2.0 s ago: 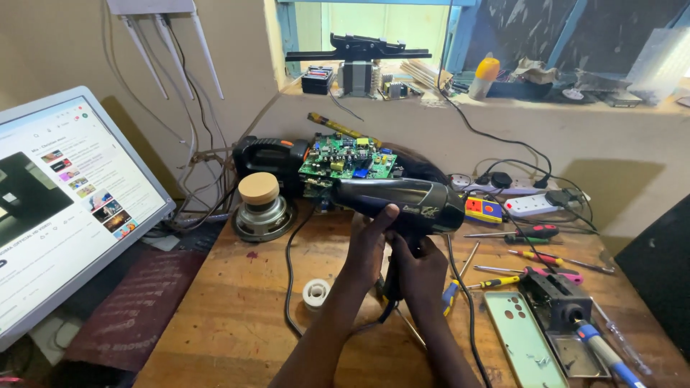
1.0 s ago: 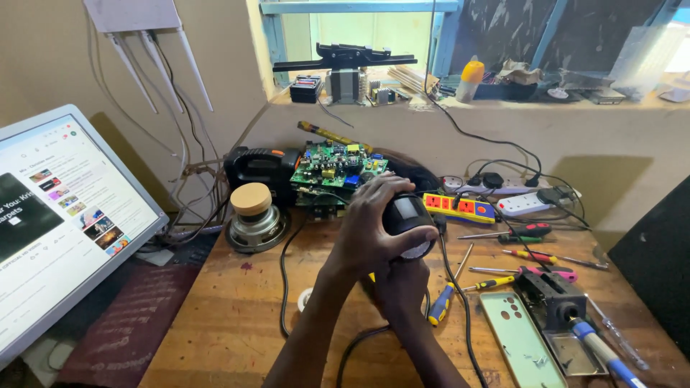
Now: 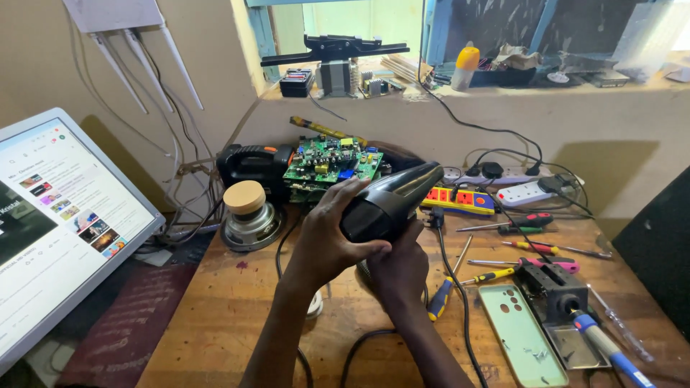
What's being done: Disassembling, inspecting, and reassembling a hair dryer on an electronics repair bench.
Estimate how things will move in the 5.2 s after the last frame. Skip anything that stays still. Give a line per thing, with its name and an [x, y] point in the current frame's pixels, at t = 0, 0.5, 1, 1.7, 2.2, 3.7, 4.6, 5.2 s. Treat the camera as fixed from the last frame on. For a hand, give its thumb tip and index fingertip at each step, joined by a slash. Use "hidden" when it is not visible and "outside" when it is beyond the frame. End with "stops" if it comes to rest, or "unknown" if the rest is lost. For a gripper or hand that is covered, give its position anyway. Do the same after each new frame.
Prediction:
black hair dryer: [388, 207] [391, 218] [418, 239] [368, 264] [416, 266] [375, 194] [315, 184] [340, 189]
left hand: [392, 251]/[370, 176] [373, 258]/[366, 194] [392, 163]/[378, 167] [383, 188]/[369, 183] [376, 179]/[405, 178] [386, 236]/[387, 233] [294, 215]/[336, 222] [327, 222]/[355, 225]
right hand: [383, 242]/[404, 233] [360, 271]/[362, 265] [370, 250]/[373, 261] [388, 269]/[389, 276] [377, 251]/[378, 257] [364, 230]/[371, 221] [427, 210]/[401, 208] [430, 209]/[404, 209]

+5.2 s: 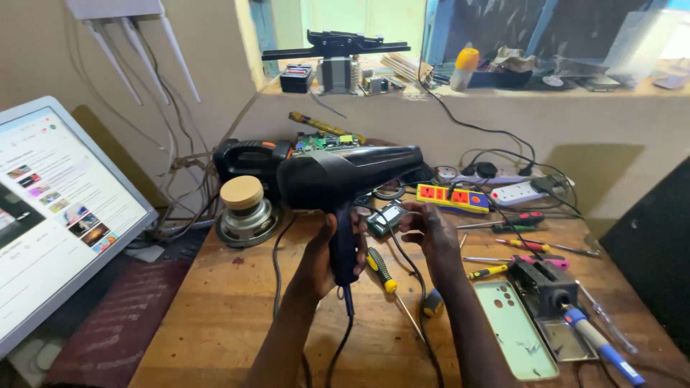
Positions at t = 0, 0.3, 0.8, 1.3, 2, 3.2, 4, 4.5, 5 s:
black hair dryer: [343, 183] [348, 182] [295, 175] [345, 184] [358, 198] [333, 185] [332, 185] [335, 186] [328, 185]
black power plug: [433, 213] [433, 213] [438, 207] [442, 202] [429, 185] [424, 187] [430, 184] stops
left hand: [330, 215]/[357, 219] [340, 212]/[359, 216] [308, 203]/[319, 208] [361, 229]/[360, 215] [375, 240]/[369, 229] [308, 220]/[343, 221] [310, 223]/[342, 222] stops
right hand: [431, 205]/[404, 204] [454, 214]/[451, 208] [413, 200]/[408, 191] [429, 205]/[447, 205] [432, 195]/[432, 182] [421, 193]/[427, 185] [427, 190]/[434, 177] [426, 189]/[433, 176] [424, 192]/[429, 176]

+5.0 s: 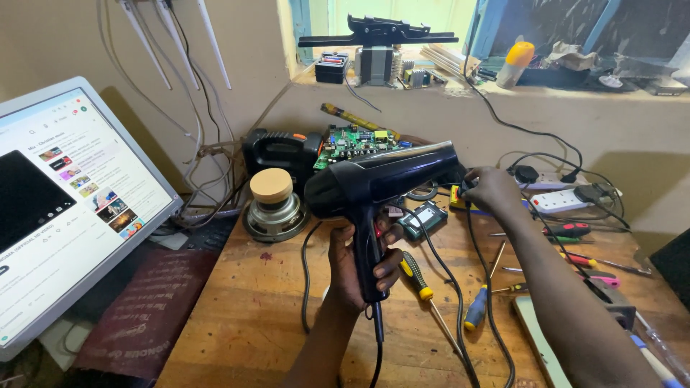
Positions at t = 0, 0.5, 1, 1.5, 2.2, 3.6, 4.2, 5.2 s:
black hair dryer: [370, 188] [377, 189] [384, 189] [383, 189] [371, 188] [379, 190] [380, 190] [364, 186]
left hand: [350, 229]/[381, 227] [358, 229]/[389, 229] [360, 230]/[394, 231] [359, 230]/[393, 236] [336, 230]/[369, 243] [349, 233]/[384, 233] [347, 227]/[383, 250] [334, 227]/[367, 247]
right hand: [461, 196]/[466, 179] [459, 193]/[461, 184] [456, 197]/[459, 191] [458, 196]/[456, 184] [459, 196]/[458, 185] [458, 197]/[468, 189] [458, 196]/[459, 184] [459, 196]/[459, 183]

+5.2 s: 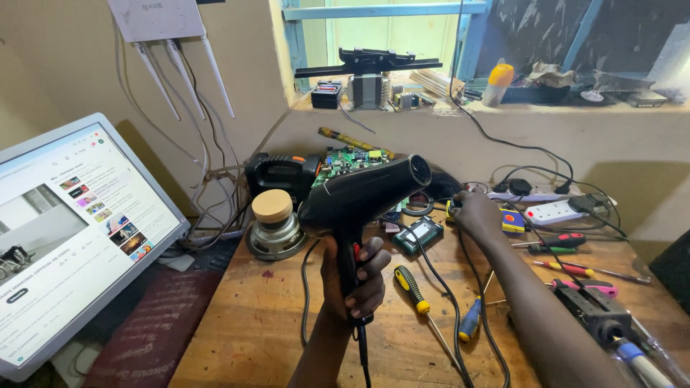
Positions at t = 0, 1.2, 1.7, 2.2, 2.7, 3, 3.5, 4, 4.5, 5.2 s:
black hair dryer: [356, 203] [360, 204] [364, 207] [364, 203] [362, 203] [357, 201] [356, 201] [361, 204] [363, 211] [376, 218]
left hand: [329, 241]/[360, 259] [343, 242]/[372, 247] [360, 246]/[389, 242] [349, 235]/[382, 246] [341, 237]/[380, 249] [331, 239]/[369, 256] [331, 240]/[365, 259] [332, 238]/[366, 262] [332, 235]/[365, 258] [360, 239]/[387, 259]
right hand: [454, 210]/[454, 198] [452, 213]/[454, 198] [452, 212]/[454, 198] [455, 213]/[454, 198] [454, 212]/[454, 199] [452, 211]/[454, 199] [454, 211]/[454, 198] [453, 211]/[455, 198] [464, 164]/[450, 161] [506, 158]/[449, 152]

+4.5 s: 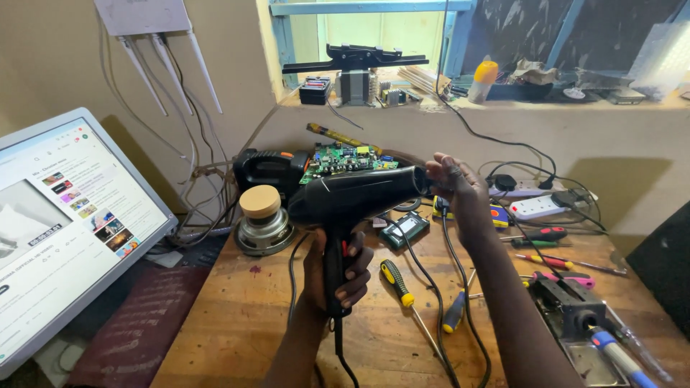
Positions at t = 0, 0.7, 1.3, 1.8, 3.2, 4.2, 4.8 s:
black hair dryer: [348, 205] [362, 211] [365, 213] [361, 211] [367, 214] [365, 214] [361, 212]
left hand: [317, 228]/[350, 252] [345, 232]/[372, 252] [351, 237]/[376, 252] [348, 236]/[375, 254] [357, 245]/[377, 262] [356, 246]/[376, 261] [352, 244]/[369, 258]
right hand: [446, 158]/[434, 156] [487, 152]/[433, 146] [489, 153]/[439, 151] [486, 155]/[439, 154] [479, 157]/[430, 163] [476, 157]/[439, 162] [494, 158]/[470, 167]

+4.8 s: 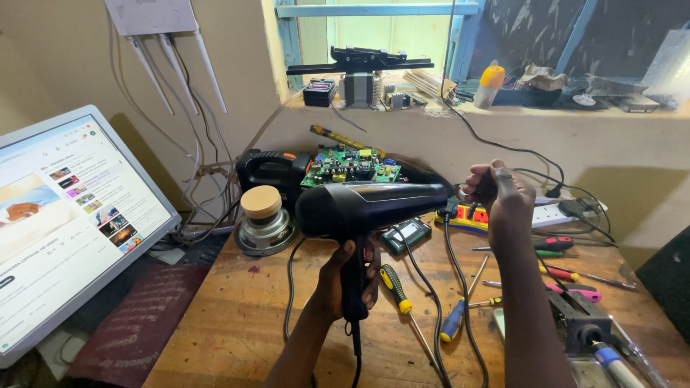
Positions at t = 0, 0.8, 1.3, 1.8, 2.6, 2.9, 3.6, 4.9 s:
right hand: [497, 164]/[472, 172] [478, 167]/[455, 172] [465, 168]/[442, 172] [472, 166]/[447, 172] [478, 165]/[451, 170] [485, 164]/[459, 168] [485, 164]/[456, 169] [481, 163]/[454, 172]

